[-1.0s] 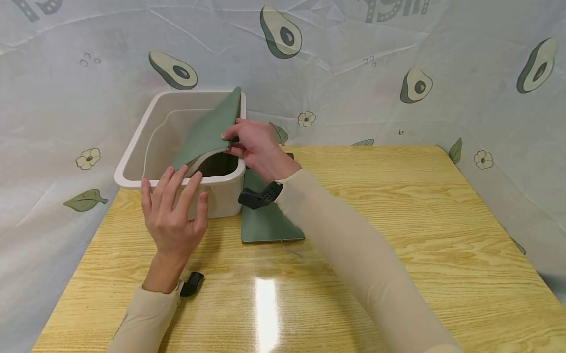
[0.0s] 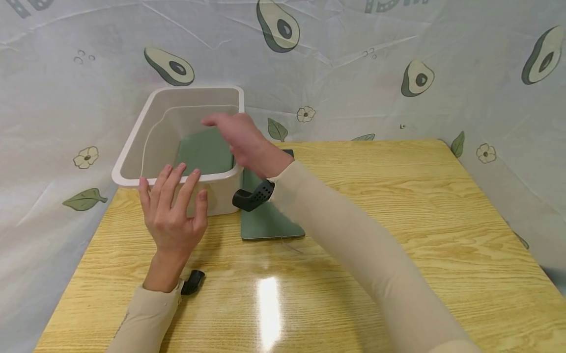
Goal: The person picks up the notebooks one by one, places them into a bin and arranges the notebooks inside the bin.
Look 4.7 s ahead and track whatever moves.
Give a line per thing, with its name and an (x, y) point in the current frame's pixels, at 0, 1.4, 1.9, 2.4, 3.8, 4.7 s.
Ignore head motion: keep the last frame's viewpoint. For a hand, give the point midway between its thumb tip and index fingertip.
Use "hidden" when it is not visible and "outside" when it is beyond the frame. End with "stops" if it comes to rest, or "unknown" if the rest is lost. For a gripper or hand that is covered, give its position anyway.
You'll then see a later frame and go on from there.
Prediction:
right hand: (199, 125) (222, 137) (242, 162) unknown

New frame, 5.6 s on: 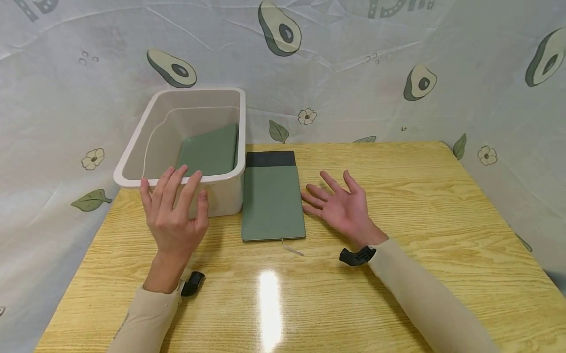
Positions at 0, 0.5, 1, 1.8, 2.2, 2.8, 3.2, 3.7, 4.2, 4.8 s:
green notebook with ribbon: (272, 201) (272, 201) (272, 201) (273, 200) (273, 199) (274, 198) (278, 195) (285, 190) (290, 175) (294, 148)

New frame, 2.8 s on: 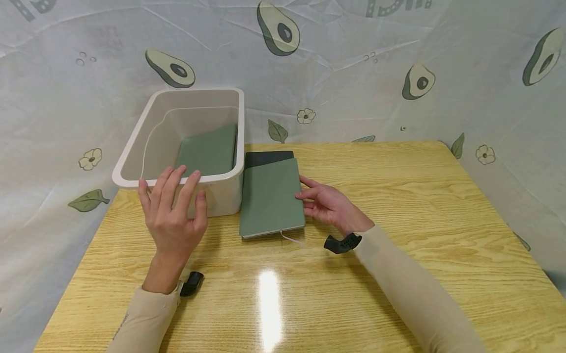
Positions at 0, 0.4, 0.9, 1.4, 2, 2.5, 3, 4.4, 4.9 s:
green notebook with ribbon: (272, 197) (277, 195) (284, 189) (288, 175) (293, 147) (290, 120) (281, 103) (272, 96) (257, 109)
right hand: (291, 184) (297, 182) (306, 178) (313, 165) (319, 138) (317, 111) (312, 96) (299, 88) (282, 98)

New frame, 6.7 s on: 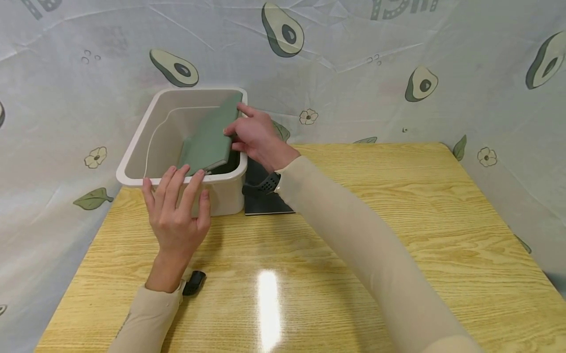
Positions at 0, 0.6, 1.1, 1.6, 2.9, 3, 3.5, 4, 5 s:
green notebook with ribbon: (212, 137) (204, 154) stops
right hand: (225, 116) (213, 125) (216, 118) (224, 132) (268, 143) unknown

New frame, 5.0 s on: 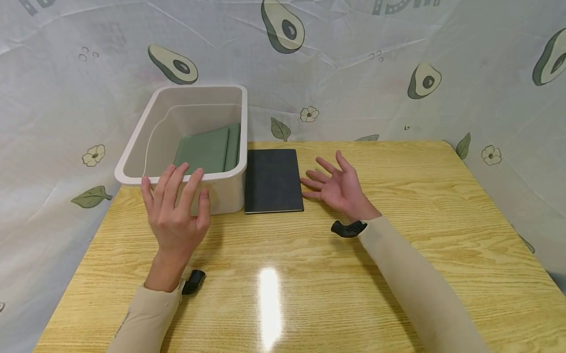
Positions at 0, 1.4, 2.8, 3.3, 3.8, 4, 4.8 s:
black notebook: (273, 180) (273, 178) (284, 169) (288, 145) (290, 124) (290, 117) (279, 83)
right hand: (320, 156) (297, 165) (305, 169) (312, 147) (317, 127) (317, 119) (311, 90)

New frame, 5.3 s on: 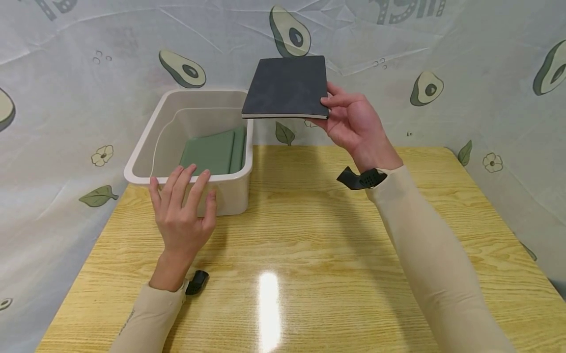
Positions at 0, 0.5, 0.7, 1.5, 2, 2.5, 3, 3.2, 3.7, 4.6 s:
black notebook: (287, 87) (282, 89) (282, 89) (275, 94) (253, 104) (227, 119) (209, 128) (210, 130) (219, 141) (211, 153)
right hand: (314, 89) (309, 89) (309, 89) (298, 93) (276, 101) (245, 112) (225, 118) (227, 119) (218, 132) (227, 116)

